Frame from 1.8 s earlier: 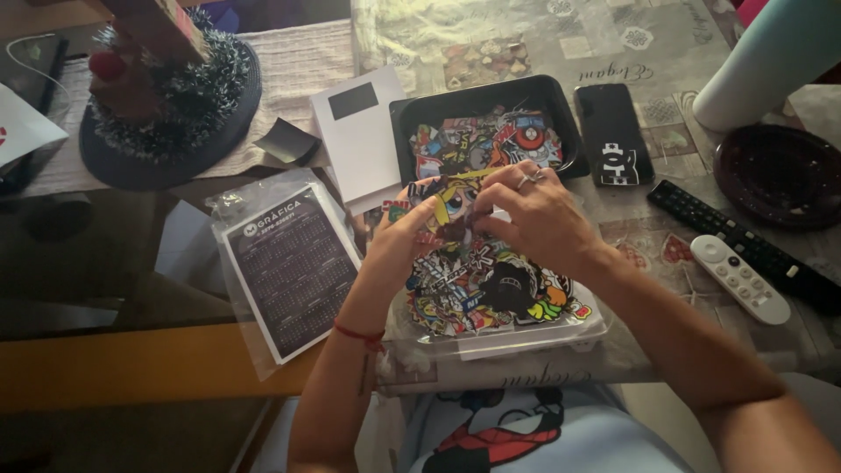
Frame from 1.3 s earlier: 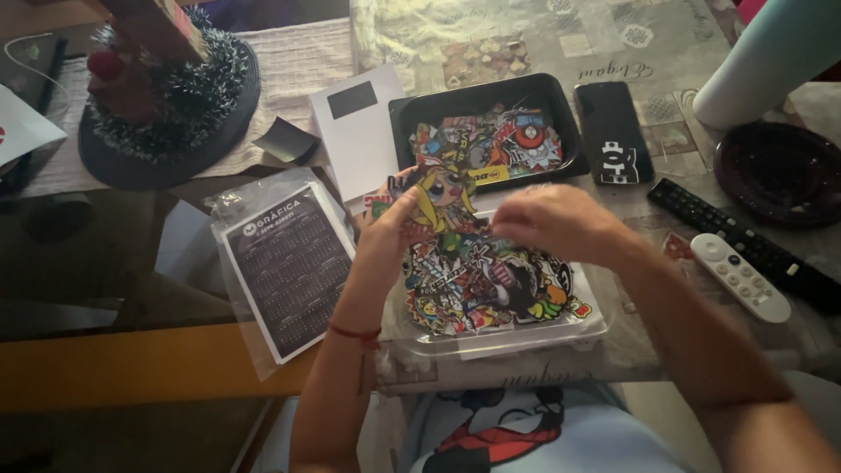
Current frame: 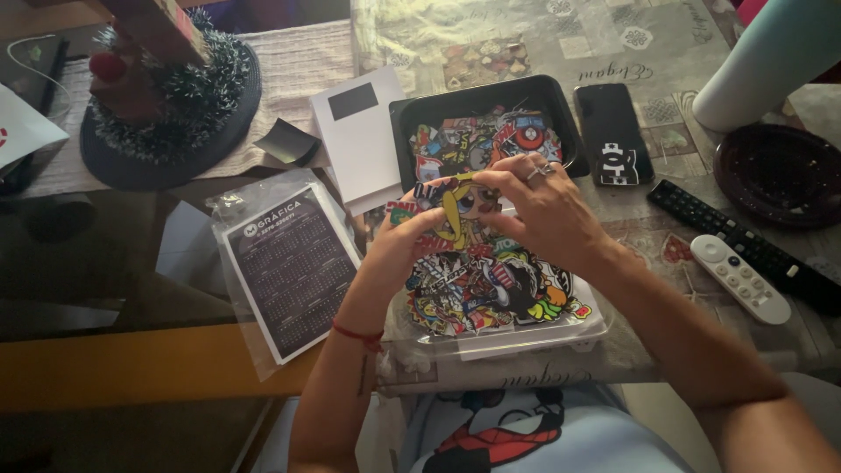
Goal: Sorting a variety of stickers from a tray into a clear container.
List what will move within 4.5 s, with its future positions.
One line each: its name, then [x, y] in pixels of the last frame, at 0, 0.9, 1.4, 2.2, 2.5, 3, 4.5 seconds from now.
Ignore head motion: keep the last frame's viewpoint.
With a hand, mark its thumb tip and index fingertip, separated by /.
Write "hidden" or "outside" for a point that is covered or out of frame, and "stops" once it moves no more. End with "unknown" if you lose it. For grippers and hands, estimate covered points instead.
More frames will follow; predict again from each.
blonde cartoon girl sticker: [470, 202] [474, 203] [527, 243] [531, 286] stops
yellow and blue 46 sticker: hidden hidden [466, 190] [510, 174] [529, 241] stops
left hand: [447, 211]/[445, 177] [456, 224]/[447, 184] [445, 218]/[435, 181] [459, 228]/[454, 189] [453, 222]/[446, 188] [464, 232]/[459, 196] [427, 196]/[421, 179]
right hand: [480, 220]/[477, 176] [500, 189]/[495, 180] [537, 233]/[526, 235] [534, 181]/[533, 170] [534, 224]/[527, 220] [498, 204]/[497, 191] [502, 258]/[491, 255]

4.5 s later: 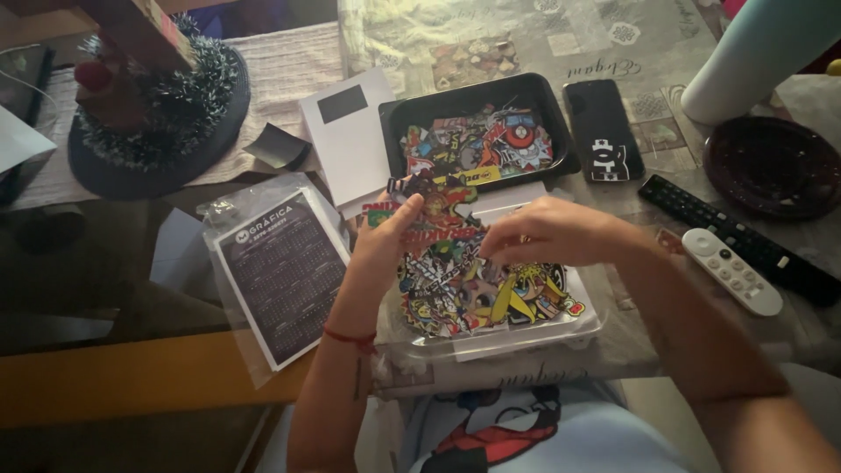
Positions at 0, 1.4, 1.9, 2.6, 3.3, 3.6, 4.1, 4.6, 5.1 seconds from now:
bunch of assorted stickers: [426, 205] [424, 205] [426, 205] [435, 216] [425, 220] [410, 195] stops
red BRAKING sticker: [444, 236] [431, 269] stops
orange cartoon sticker: [447, 200] [470, 202] [475, 286] stops
green cartoon sticker: hidden hidden hidden [474, 222] [477, 212] [464, 248] stops
dark red cartoon sticker: hidden hidden [450, 192] [474, 203] [485, 188] [485, 226] [481, 237] [477, 240] [514, 246]
left hand: [420, 200]/[414, 182] [437, 215]/[426, 182] [431, 211]/[418, 184] [447, 221]/[444, 196] [431, 224]/[428, 204] [410, 199]/[407, 183] [399, 210]/[395, 194] stops
right hand: [496, 260]/[486, 257] [495, 204]/[503, 206] [497, 209]/[499, 203] [489, 200]/[494, 199] [508, 181]/[503, 178] [502, 214]/[494, 214] [491, 226]/[485, 222] [493, 226]/[470, 222] [515, 227]/[501, 227]

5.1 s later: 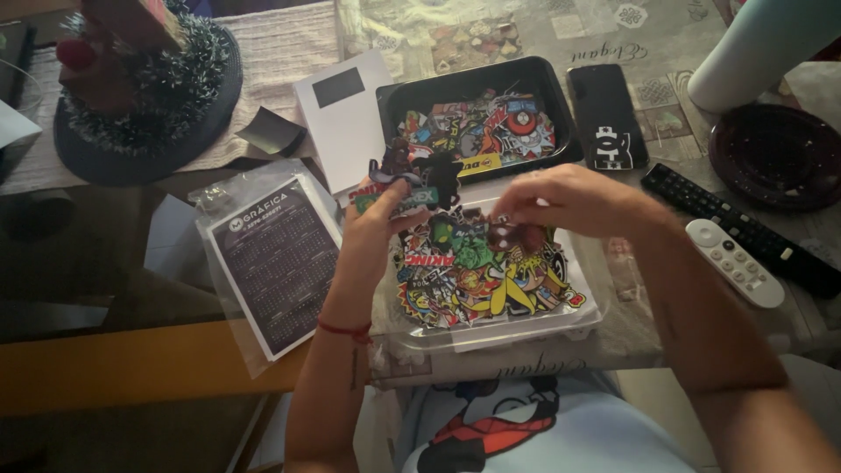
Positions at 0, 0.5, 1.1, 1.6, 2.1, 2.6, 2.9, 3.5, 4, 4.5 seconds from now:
bunch of assorted stickers: [410, 181] [448, 221] [427, 210] [431, 213] [422, 208] [414, 193] [428, 208] [407, 191] [441, 216] [411, 200]
dark red cartoon sticker: [515, 236] [532, 247] [532, 247] [532, 247] [532, 247] [532, 247] [532, 247] [532, 247] hidden hidden
striped cartoon character sticker: [423, 166] [464, 205] [497, 224] [507, 272] [507, 272] [507, 272] [507, 272] [507, 272] hidden hidden
black silhouette sticker: hidden hidden hidden hidden [484, 184] [471, 270] stops
black and white logo sticker: hidden hidden hidden hidden hidden [461, 195] [475, 213] [499, 226] [489, 285] [489, 285]
Marlboro lettering sticker: hidden hidden [419, 184] [426, 186] [417, 181] [399, 171] [420, 182] [393, 170] [443, 193] [478, 197]
red BRAKING sticker: hidden hidden hidden [423, 202] [409, 196] [395, 190] [410, 199] [390, 188] [425, 206] hidden
green Motorex sticker: [399, 198] [412, 206] [428, 216] [431, 221] [419, 210] [408, 202] [423, 213] [404, 199] [435, 222] [403, 203]
left hand: [400, 199]/[395, 182] [458, 220]/[462, 202] [440, 204]/[442, 186] [444, 204]/[445, 183] [431, 196]/[437, 180] [418, 193]/[421, 179] [436, 198]/[444, 180] [406, 201]/[408, 189] [452, 209]/[461, 186] [413, 190]/[419, 167]
right hand: [516, 217]/[502, 216] [488, 194]/[480, 174] [520, 208]/[515, 213] [490, 206]/[496, 196] [511, 178]/[503, 180] [495, 213]/[493, 218] [484, 208]/[485, 200] [523, 207]/[521, 214] [488, 210]/[488, 206] [508, 205]/[511, 199]

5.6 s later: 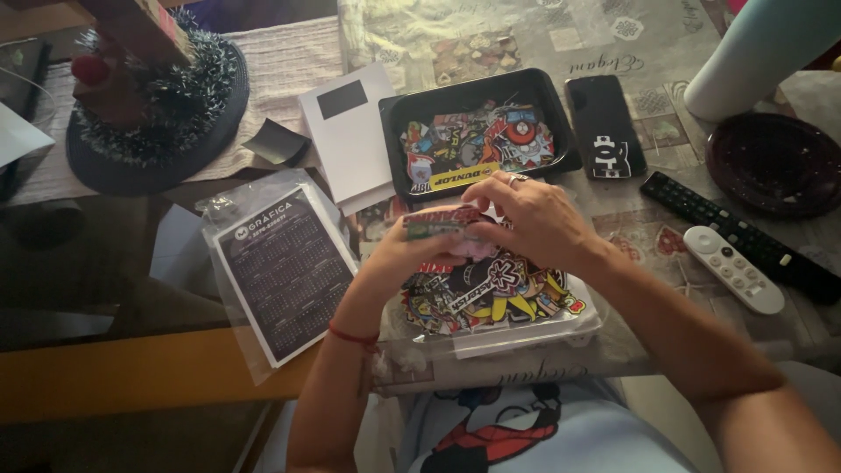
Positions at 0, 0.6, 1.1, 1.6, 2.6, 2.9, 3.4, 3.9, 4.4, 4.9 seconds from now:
bunch of assorted stickers: [444, 229] [435, 217] [427, 213] [450, 225] [460, 228] hidden hidden hidden hidden hidden
red BRAKING sticker: [442, 214] [475, 182] [495, 239] stops
green Motorex sticker: [439, 229] [425, 210] [411, 202] [443, 213] [505, 268] stops
grinning green-haired face sticker: hidden hidden hidden hidden [466, 211] [505, 194] [513, 210] [524, 243] stops
red Thrasher lettering sticker: hidden hidden hidden hidden hidden hidden hidden [445, 233] [454, 235] [471, 234]
pink pig sticker: [476, 246] [454, 228] [445, 217] [471, 238] [466, 241] [453, 223] [450, 216] [456, 219] [458, 218] [453, 209]
left hand: [465, 240]/[469, 216] [435, 221]/[440, 197] [424, 205]/[430, 191] [460, 232]/[462, 213] [459, 236]/[466, 204] [438, 222]/[445, 189] [431, 214]/[442, 200] [437, 214]/[443, 206] stops
right hand: [470, 232]/[468, 196] [512, 194]/[508, 190] [505, 203]/[513, 207] [481, 212]/[486, 206] [489, 211]/[491, 206] [526, 193]/[526, 196] [539, 212]/[545, 208] [537, 208]/[543, 207] [522, 217]/[535, 213] [496, 235]/[502, 231]

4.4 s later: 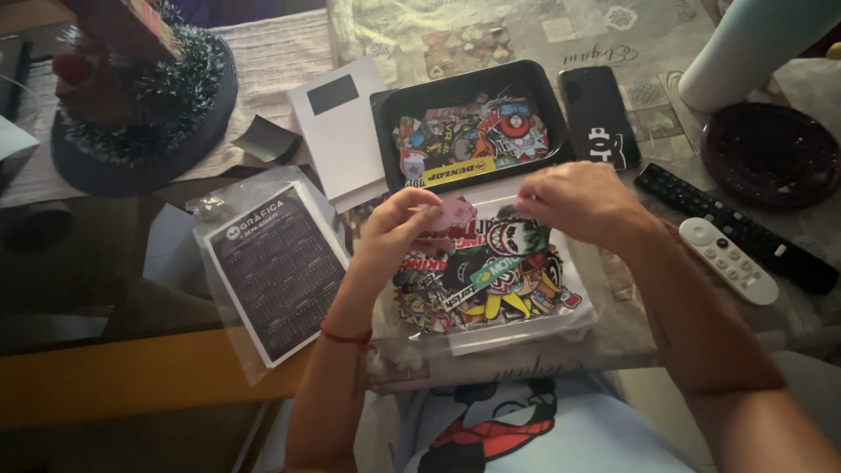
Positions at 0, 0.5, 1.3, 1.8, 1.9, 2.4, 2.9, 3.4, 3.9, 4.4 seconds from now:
red Thrasher lettering sticker: [449, 231] [467, 230] [489, 220] [489, 220] [489, 221] [508, 227] [510, 234] stops
pink pig sticker: [453, 214] [448, 205] [436, 279] [437, 281] [443, 284] stops
blue and red strip sticker: hidden hidden hidden hidden hidden hidden hidden hidden [511, 98] [522, 120]
left hand: [436, 211]/[440, 203] [430, 208]/[436, 204] [438, 253]/[432, 262] [444, 251]/[448, 246] [445, 254]/[449, 247] [459, 265]/[469, 252] [429, 213]/[437, 205] stops
right hand: [518, 211]/[531, 207] [492, 230]/[498, 226] [517, 221]/[522, 215] [517, 217]/[516, 212] [516, 215]/[515, 212] [537, 217]/[534, 213] [531, 167]/[528, 155] [486, 130]/[484, 130] [524, 121]/[520, 111] [539, 133]/[529, 121]

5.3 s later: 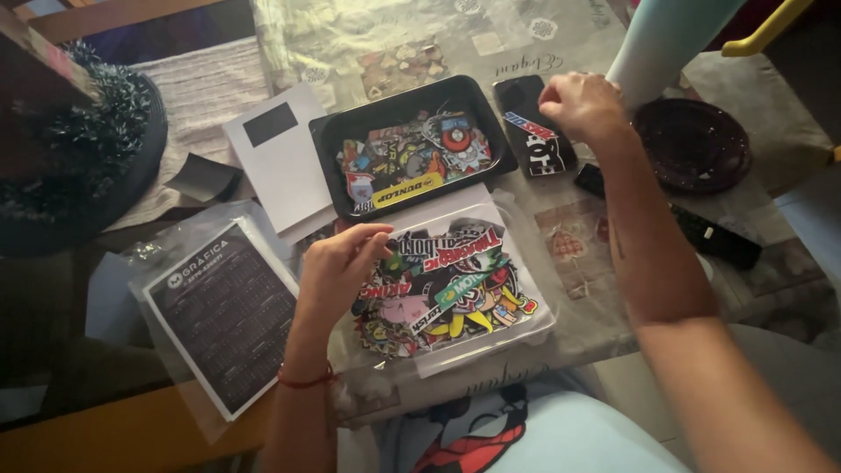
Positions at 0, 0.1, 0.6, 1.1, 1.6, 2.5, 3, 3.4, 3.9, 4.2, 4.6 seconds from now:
orange hooded character sticker: [455, 135] [455, 135] [454, 137] [441, 194] [447, 312] stops
Marlboro lettering sticker: hidden hidden hidden hidden hidden hidden hidden [476, 131] [408, 220] [397, 215] [426, 294]
dark reddish graphic sticker: hidden hidden hidden hidden hidden [464, 156] [467, 150] [489, 133] [420, 195] [435, 179] [425, 207]
left hand: [385, 238]/[391, 230] [384, 239]/[392, 231] [384, 236]/[390, 229] [383, 237]/[392, 230] [384, 238]/[391, 229] [384, 238]/[392, 231] [383, 237]/[391, 228] [383, 238]/[389, 230] [381, 232]/[384, 224] [365, 227]/[372, 226] [399, 280]/[395, 275]
right hand: [538, 105]/[539, 107] [513, 108]/[509, 106] [458, 139]/[450, 105] [443, 198]/[418, 194] [454, 158]/[446, 125] [462, 119]/[460, 119] [469, 150]/[462, 131] [487, 138]/[476, 117] [425, 216]/[403, 193] [440, 195]/[426, 175] [447, 201]/[432, 186]

